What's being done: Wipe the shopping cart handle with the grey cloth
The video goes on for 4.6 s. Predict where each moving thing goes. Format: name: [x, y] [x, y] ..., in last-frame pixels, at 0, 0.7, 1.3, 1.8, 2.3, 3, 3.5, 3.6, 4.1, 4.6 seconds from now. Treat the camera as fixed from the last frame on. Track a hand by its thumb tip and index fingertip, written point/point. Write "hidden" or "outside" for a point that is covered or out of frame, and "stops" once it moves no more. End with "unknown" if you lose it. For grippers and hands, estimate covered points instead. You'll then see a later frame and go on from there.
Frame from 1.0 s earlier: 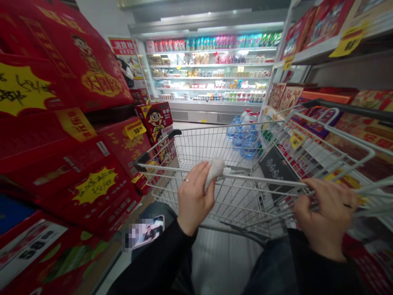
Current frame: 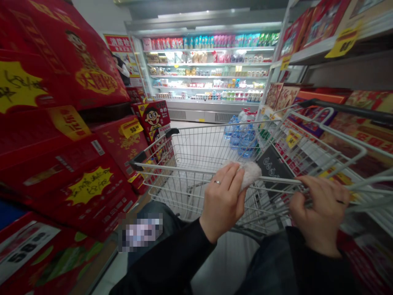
grey cloth: [248, 174] [261, 175] [252, 172] [271, 176] [311, 184] [312, 184] [326, 181] [324, 183] [311, 181] [265, 175]
left hand: [243, 188]/[247, 172] [257, 189]/[261, 172] [248, 186]/[253, 170] [264, 191]/[272, 174] [307, 199]/[313, 181] [305, 200]/[313, 183] [331, 199]/[333, 179] [325, 200]/[330, 181] [309, 197]/[315, 179] [257, 188]/[266, 173]
right hand: [302, 193]/[296, 181] [322, 198]/[317, 177] [327, 199]/[315, 177] [315, 195]/[316, 177] [330, 199]/[316, 183] [326, 196]/[317, 181] [341, 190]/[333, 169] [338, 191]/[331, 171] [334, 193]/[322, 180] [314, 183]/[321, 182]

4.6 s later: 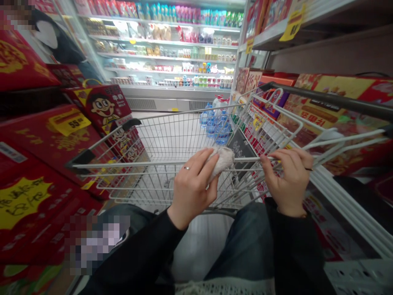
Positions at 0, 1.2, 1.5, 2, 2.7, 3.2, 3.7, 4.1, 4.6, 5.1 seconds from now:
grey cloth: [220, 160] [190, 163] [193, 162] [161, 167] [142, 167] [118, 168] [97, 168] [122, 166] [106, 170] [110, 170]
left hand: [214, 174]/[221, 157] [187, 175]/[189, 158] [192, 174]/[194, 157] [164, 175]/[163, 159] [146, 175]/[143, 161] [125, 174]/[120, 160] [107, 172]/[101, 159] [126, 175]/[124, 160] [114, 177]/[108, 163] [117, 178]/[111, 164]
right hand: [264, 160]/[269, 158] [268, 159]/[272, 161] [251, 159]/[253, 164] [211, 163]/[211, 164] [178, 168]/[178, 166] [167, 178]/[163, 160] [163, 186]/[151, 164] [158, 189]/[146, 164] [161, 191]/[148, 166] [162, 191]/[151, 167]

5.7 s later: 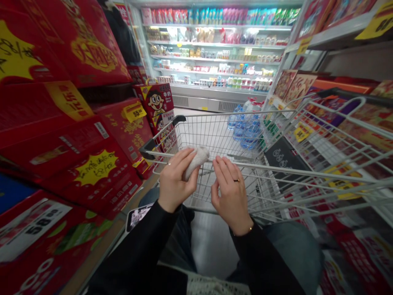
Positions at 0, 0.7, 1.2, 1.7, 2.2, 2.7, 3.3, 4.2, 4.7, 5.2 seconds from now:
grey cloth: [196, 160] [208, 158] [204, 157] [201, 155] [218, 158] [240, 162] [267, 163] [274, 163] [304, 167] [305, 167]
left hand: [198, 168]/[199, 154] [209, 167]/[210, 153] [206, 164]/[207, 152] [202, 161]/[202, 150] [217, 167]/[220, 153] [238, 170]/[243, 156] [263, 174]/[269, 159] [269, 175]/[275, 160] [297, 179]/[302, 163] [298, 180]/[305, 164]
right hand: [217, 183]/[212, 161] [247, 181]/[248, 158] [257, 184]/[259, 162] [278, 183]/[282, 162] [279, 183]/[277, 163] [278, 184]/[280, 163] [286, 186]/[298, 163] [324, 190]/[333, 170] [332, 191]/[344, 170] [335, 194]/[351, 171]

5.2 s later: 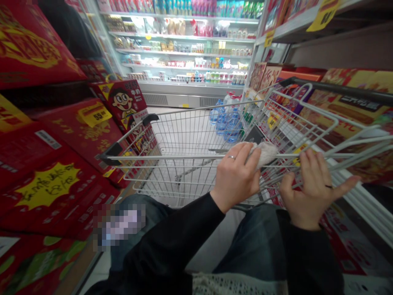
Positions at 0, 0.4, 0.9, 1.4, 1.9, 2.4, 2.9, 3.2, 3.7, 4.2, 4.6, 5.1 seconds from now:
grey cloth: [263, 154] [248, 158] [271, 173] [285, 170] [285, 171] [264, 170] [244, 173] [238, 166] [230, 172] [216, 173] [209, 173] [198, 173]
left hand: [258, 168]/[262, 152] [242, 172]/[252, 157] [268, 186]/[287, 180] [281, 185]/[302, 179] [277, 184]/[297, 178] [255, 185]/[273, 179] [241, 188]/[256, 183] [231, 181]/[246, 174] [224, 183]/[235, 176] [213, 183]/[223, 177] [207, 184]/[217, 176] [195, 184]/[201, 176]
right hand: [292, 175]/[302, 153] [303, 174]/[306, 148] [304, 173]/[306, 150] [309, 166]/[304, 150] [312, 167]/[302, 150] [313, 173]/[303, 152] [292, 168]/[284, 152] [261, 171]/[255, 152] [258, 172]/[251, 154] [258, 171]/[250, 155] stops

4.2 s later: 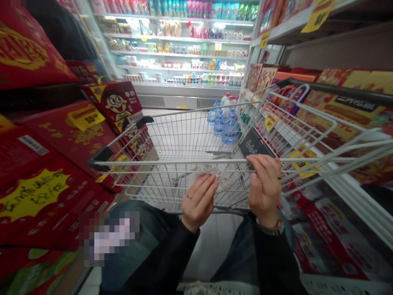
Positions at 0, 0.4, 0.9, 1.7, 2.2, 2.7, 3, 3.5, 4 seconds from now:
grey cloth: [212, 178] [205, 178] [192, 179] [182, 182] [169, 184] [183, 180] [142, 184] [124, 185] [117, 186]
left hand: [209, 189]/[219, 183] [203, 190]/[213, 182] [190, 190]/[196, 182] [180, 192]/[184, 183] [168, 191]/[167, 183] [181, 193]/[185, 185] [147, 187]/[140, 180] [133, 188]/[121, 183] [125, 188]/[114, 183]
right hand: [256, 176]/[247, 159] [255, 176]/[247, 160] [254, 175]/[247, 161] [206, 180]/[198, 161] [211, 179]/[200, 160] [215, 180]/[203, 162] stops

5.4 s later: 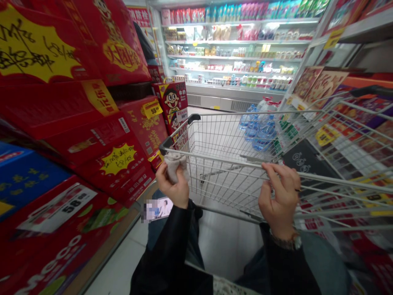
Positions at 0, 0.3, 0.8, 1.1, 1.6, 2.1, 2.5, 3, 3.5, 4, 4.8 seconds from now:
grey cloth: hidden [210, 175] [231, 179] [208, 172] [214, 174] [220, 173] [240, 178] [252, 189] [248, 192] [251, 193] [261, 196]
right hand: [268, 183]/[263, 166] [268, 182]/[263, 165] [267, 184]/[263, 165] [269, 184]/[265, 164] [280, 184]/[275, 165] [280, 186]/[276, 165] [289, 187]/[284, 166] [292, 189]/[294, 167] [256, 206]/[261, 194] [252, 209]/[253, 195] [258, 209]/[264, 195]

